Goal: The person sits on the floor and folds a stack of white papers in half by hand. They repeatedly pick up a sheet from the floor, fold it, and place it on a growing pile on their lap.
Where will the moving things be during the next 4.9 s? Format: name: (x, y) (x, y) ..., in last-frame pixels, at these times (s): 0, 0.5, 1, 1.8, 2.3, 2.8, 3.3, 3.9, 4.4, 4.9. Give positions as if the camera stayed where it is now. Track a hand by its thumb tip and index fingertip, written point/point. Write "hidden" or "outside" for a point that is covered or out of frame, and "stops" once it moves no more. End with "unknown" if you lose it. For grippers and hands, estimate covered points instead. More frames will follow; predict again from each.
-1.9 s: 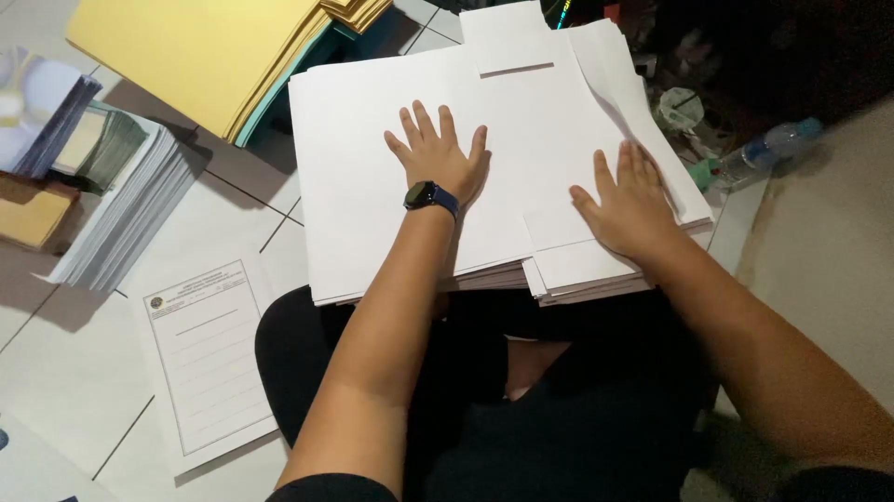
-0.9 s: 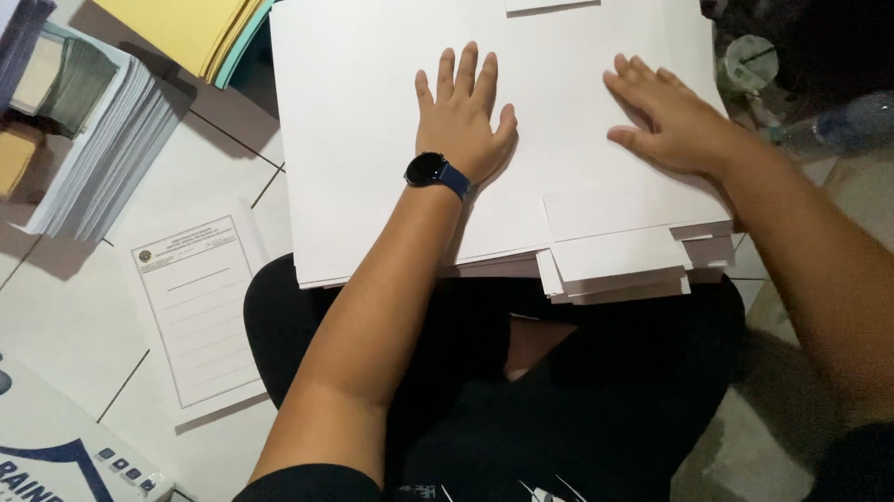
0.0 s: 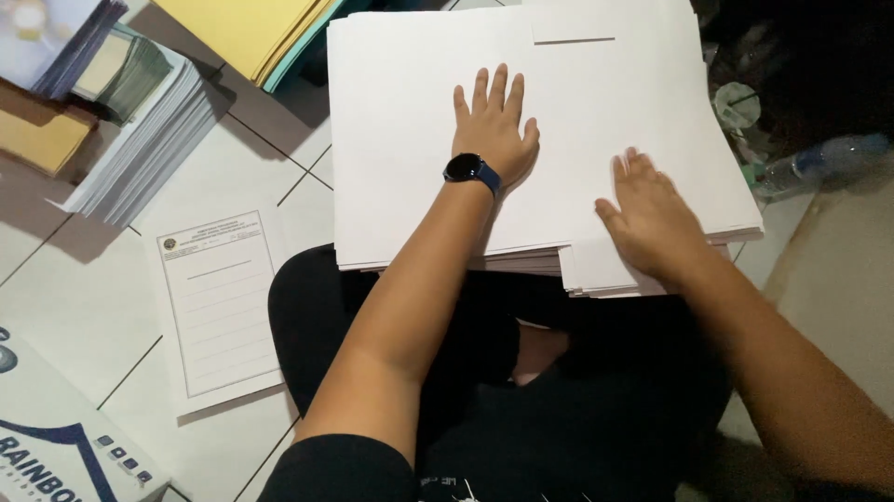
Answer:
white printed paper folder: (531, 128) (540, 152) (543, 153) (528, 134) stops
white printed paper folder: (221, 305) (221, 305) (221, 305) (221, 305) (221, 305) (221, 305) (221, 305) (245, 290) (233, 288) (101, 260)
left hand: (531, 121)/(519, 77) (532, 120)/(512, 73) (531, 118)/(510, 71) (548, 181)/(540, 136) (528, 74)/(508, 36) (529, 99)/(519, 55) (235, 317)/(245, 305) (196, 358)/(181, 353) (182, 349)/(178, 353) (53, 399)/(44, 394)
right hand: (600, 201)/(617, 156) (533, 62)/(566, 5) (515, 41)/outside (604, 263)/(648, 178) (596, 269)/(644, 181) (597, 270)/(641, 184) (415, 314)/(425, 251) (313, 361)/(305, 345) (289, 364)/(288, 347) (206, 347)/(202, 282)

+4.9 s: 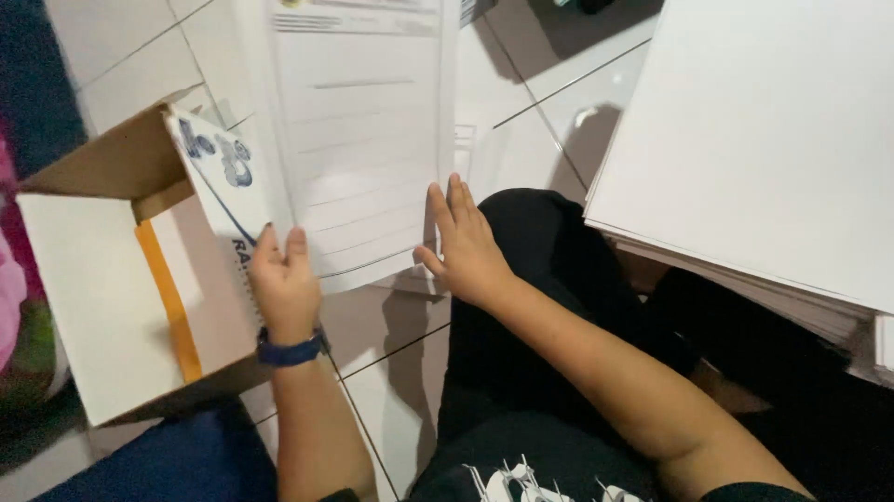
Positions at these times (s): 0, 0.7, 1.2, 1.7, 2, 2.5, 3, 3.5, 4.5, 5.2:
white printed paper folder: (360, 132) outside outside outside outside outside (893, 160) (870, 146) (887, 163) (892, 159)
left hand: (294, 239)/(287, 231) (883, 147)/(890, 113) (862, 213)/(878, 127) (856, 216)/(882, 131) (853, 217)/(874, 134) (813, 171)/(850, 135) (801, 77)/outside (806, 125)/(819, 71) (874, 145)/(840, 72) (880, 149)/outside
right hand: (417, 248)/(433, 187) outside outside outside outside (887, 239)/(892, 210) (765, 242)/(805, 197) (802, 150)/(850, 90) outside (859, 315)/outside

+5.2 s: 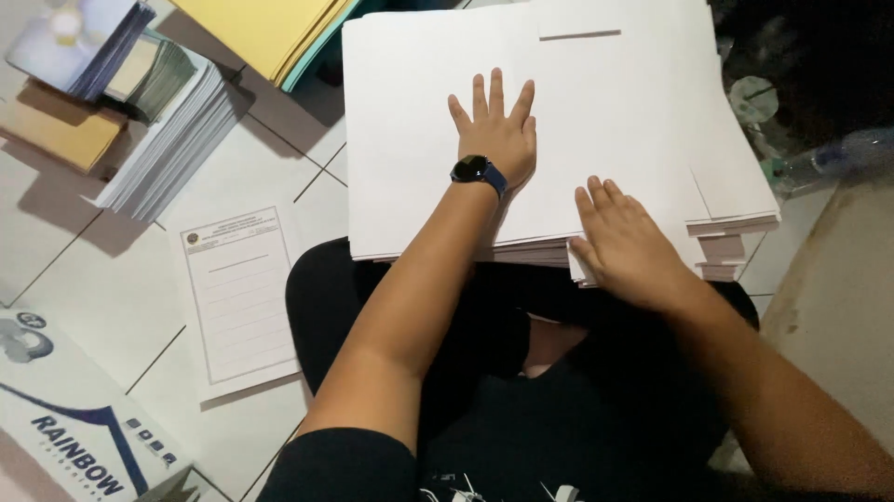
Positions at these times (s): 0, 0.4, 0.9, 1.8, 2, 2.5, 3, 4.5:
white printed paper folder: (542, 125) (543, 134) (540, 137) (543, 133) (548, 134) (541, 134) (436, 129) (436, 129)
left hand: (528, 122)/(526, 85) (529, 122)/(527, 85) (530, 127)/(527, 87) (530, 127)/(526, 87) (532, 126)/(528, 86) (530, 124)/(527, 85) (547, 178)/(528, 135) (332, 263)/(340, 249)
right hand: (576, 238)/(585, 189) (645, 193)/(686, 154) (638, 65)/(663, 22) (539, 46)/outside (523, 26)/outside (621, 78)/(673, 40) (612, 203)/(650, 167) (510, 242)/(538, 198)

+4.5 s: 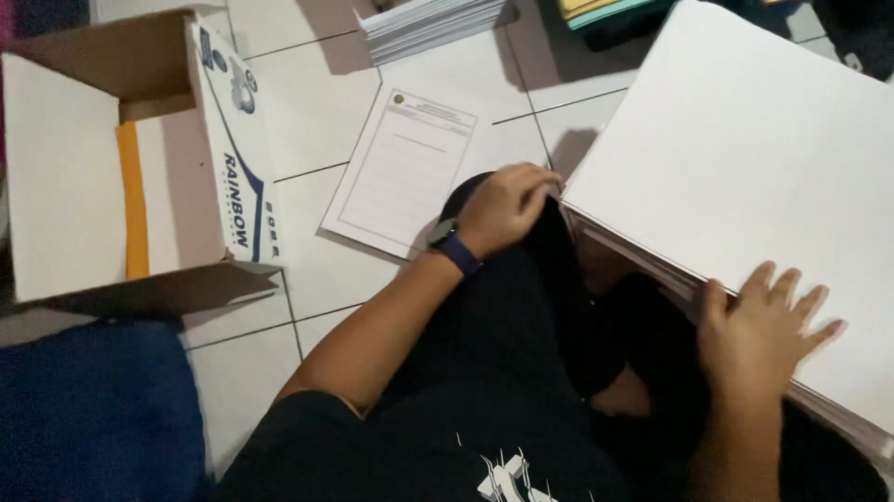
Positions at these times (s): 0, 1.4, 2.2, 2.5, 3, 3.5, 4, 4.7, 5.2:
white printed paper folder: (401, 174) (427, 74) outside (885, 246) (877, 247) (885, 244) (884, 244) outside outside
left hand: (539, 191)/(551, 185) (317, 156)/(320, 145) (816, 208)/(809, 191) (795, 241)/(811, 172) (783, 253)/(809, 176) stops
right hand: (710, 283)/(761, 264) (443, 199)/(485, 156) outside outside outside outside outside outside outside

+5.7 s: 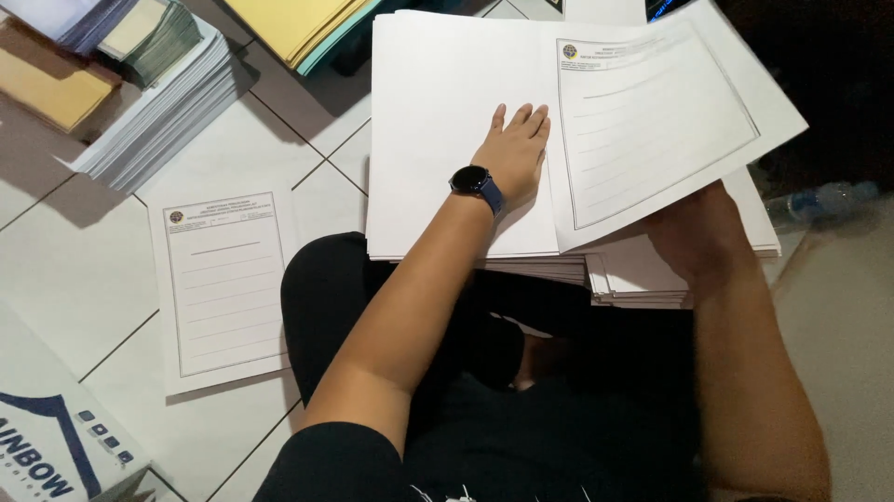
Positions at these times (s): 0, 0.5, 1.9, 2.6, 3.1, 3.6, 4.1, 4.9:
white printed paper folder: (657, 128) (556, 147) (561, 154) (550, 147) (536, 164) (563, 154) (569, 155) (563, 164)
left hand: (541, 149)/(549, 120) (344, 94)/(368, 62) (526, 183)/(518, 164) (574, 112)/(565, 81) (572, 112)/(563, 79) (570, 113)/(562, 80) (568, 117)/(559, 83) (563, 119)/(549, 80)
right hand: (675, 152)/(647, 125) (543, 235)/(540, 193) (551, 150)/(560, 113) (682, 198)/(695, 167) (651, 67)/(663, 43) (664, 178)/(664, 193) (673, 268)/(650, 244) (573, 76)/(609, 40)

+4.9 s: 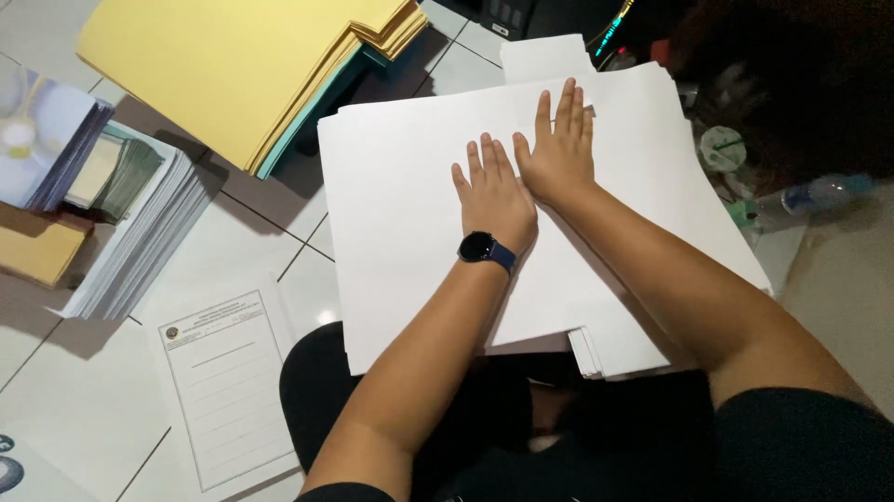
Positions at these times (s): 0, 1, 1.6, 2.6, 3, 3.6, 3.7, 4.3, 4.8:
white printed paper folder: (528, 216) (529, 220) (539, 226) (517, 195) stops
left hand: (517, 179)/(497, 142) (520, 180)/(498, 140) (522, 178)/(500, 138) (542, 204)/(524, 167) (542, 255)/(525, 209) (548, 178)/(529, 137) (564, 253)/(555, 209) (238, 392)/(224, 386) (246, 423)/(187, 433)
right hand: (520, 135)/(550, 91) (567, 108)/(570, 103) (523, 83)/(549, 36) (626, 281)/(653, 246) (637, 265)/(669, 223) (639, 260)/(671, 218) (637, 261)/(669, 219) (310, 439)/(314, 367) (307, 437)/(304, 403)

